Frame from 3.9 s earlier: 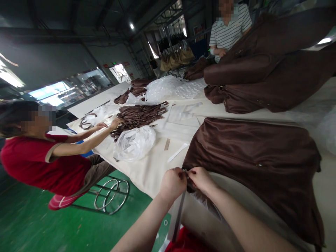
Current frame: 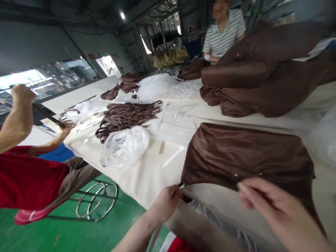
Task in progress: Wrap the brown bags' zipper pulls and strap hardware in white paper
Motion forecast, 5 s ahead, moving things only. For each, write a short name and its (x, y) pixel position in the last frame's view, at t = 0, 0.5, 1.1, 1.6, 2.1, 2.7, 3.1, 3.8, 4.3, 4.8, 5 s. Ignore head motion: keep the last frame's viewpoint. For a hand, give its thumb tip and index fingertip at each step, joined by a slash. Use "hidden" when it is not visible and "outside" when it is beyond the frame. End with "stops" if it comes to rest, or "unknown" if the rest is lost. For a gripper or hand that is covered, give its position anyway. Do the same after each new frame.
brown leather shoulder bag: (249, 161) (234, 159) (240, 165) (245, 168) (246, 169) (248, 171) (249, 171) (248, 171) (244, 167) (241, 170) (238, 169)
white paper strip: (156, 235) (181, 191) (155, 241) (159, 246) (181, 200) (147, 233) (185, 208) (183, 200) (159, 250) (180, 223) (176, 226)
left hand: (180, 190)/(182, 200) (180, 196)/(183, 203) (181, 193)/(180, 203) (183, 202)/(181, 209) (182, 200)/(182, 214) (179, 219)/(182, 217) (181, 217)/(182, 219) (182, 208)/(184, 216) (178, 207)/(173, 209) (191, 212)/(181, 238) (181, 210)/(177, 220)
right hand: (224, 185)/(225, 186) (181, 191)/(185, 197) (182, 200)/(183, 202) (182, 202)/(180, 207) (187, 205)/(185, 210) (183, 196)/(191, 211) (188, 194)/(192, 205) (184, 200)/(188, 212) (181, 199)/(185, 212) (181, 208)/(192, 214) (199, 239)/(208, 235)

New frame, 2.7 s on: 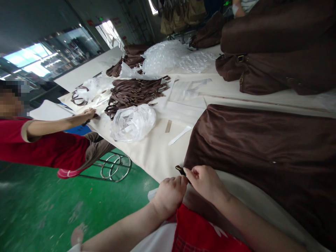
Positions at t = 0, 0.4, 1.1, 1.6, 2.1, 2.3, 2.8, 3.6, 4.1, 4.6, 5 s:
brown leather shoulder bag: (260, 153) (261, 153) (260, 153) (256, 149) (251, 151) (249, 150) (241, 143) (231, 133) (234, 138) (269, 146) (258, 141)
white paper strip: (153, 195) (188, 179) (186, 173) (163, 208) (182, 190) (179, 192) hidden hidden hidden hidden hidden
left hand: (182, 187)/(184, 186) (183, 186)/(184, 188) (185, 179)/(186, 186) (181, 178)/(176, 179) (192, 183)/(182, 201) (183, 181)/(180, 188) unknown
right hand: (187, 170)/(193, 182) (192, 168)/(195, 178) (187, 173)/(190, 183) (185, 173)/(187, 183) (184, 180)/(193, 184) (199, 205)/(208, 203) outside outside unknown

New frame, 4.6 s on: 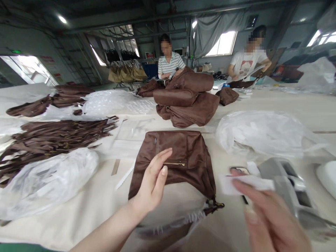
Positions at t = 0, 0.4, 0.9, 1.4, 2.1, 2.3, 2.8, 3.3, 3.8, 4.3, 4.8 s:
brown leather shoulder bag: (174, 162) (169, 161) (173, 159) (175, 160) (175, 158) (175, 158) (176, 160) (178, 159) (179, 158) stops
white paper strip: (247, 184) (157, 199) (85, 225) (106, 226) (140, 215) (144, 216) (148, 210) (150, 199) (144, 198) (150, 197) (147, 189)
left hand: (165, 172)/(172, 155) (163, 184)/(158, 188) (102, 197)/(99, 210) (124, 192)/(122, 206) (156, 199)/(148, 207) (157, 205)/(150, 210) (162, 195)/(158, 202) (169, 185)/(165, 191) (177, 176)/(171, 183) (180, 171)/(173, 178) (176, 168)/(169, 174)
right hand: (244, 216)/(235, 187) (185, 192)/(174, 186) (179, 174)/(177, 174) (183, 173)/(180, 174) (185, 170)/(184, 167) (186, 168)/(186, 165) (177, 174)/(172, 173) (183, 171)/(178, 168) (181, 172)/(174, 170) (196, 171)/(191, 166) (189, 175)/(182, 159)

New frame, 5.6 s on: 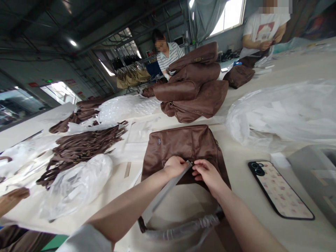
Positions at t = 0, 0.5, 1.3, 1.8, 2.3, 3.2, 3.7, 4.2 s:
brown leather shoulder bag: (183, 154) (182, 155) (181, 156) (181, 157) (178, 157) (172, 155) (172, 160) (179, 159)
white paper strip: (165, 190) (165, 193) (186, 167) (190, 166) (171, 200) (186, 167) (172, 187) (172, 200)
left hand: (189, 163)/(187, 168) (189, 164)/(188, 168) (189, 173)/(190, 171) (191, 175)/(192, 165) unknown
right hand: (196, 166)/(194, 164) (190, 166)/(189, 170) (190, 168)/(190, 173) (191, 166)/(192, 172) (190, 165)/(191, 171) outside outside (239, 183)/(237, 181)

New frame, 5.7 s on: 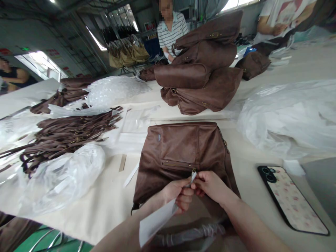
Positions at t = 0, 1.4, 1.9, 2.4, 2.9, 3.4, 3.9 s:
white paper strip: (160, 218) (194, 174) (171, 210) (161, 222) (183, 210) (197, 205) (194, 202)
left hand: (191, 180)/(192, 189) (186, 185)/(189, 183) (188, 177)/(187, 185) (188, 186)/(188, 188) (196, 186)/(204, 201) (137, 152)/(141, 154) unknown
right hand: (193, 183)/(193, 188) (192, 178)/(193, 188) (189, 178)/(189, 186) (188, 177)/(190, 185) (193, 175)/(189, 181) (193, 174)/(194, 182) (225, 167)/(225, 164)

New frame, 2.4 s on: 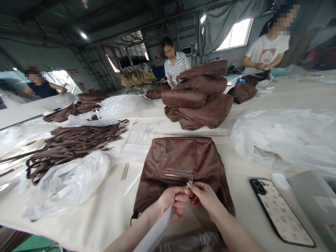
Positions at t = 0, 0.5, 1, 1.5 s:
white paper strip: (160, 228) (181, 216) (194, 212) (192, 209)
left hand: (186, 192)/(186, 193) (193, 192)/(200, 206) (143, 160)/(145, 162) unknown
right hand: (187, 183)/(188, 192) (191, 182)/(187, 188) (191, 180)/(192, 190) (218, 175)/(219, 174)

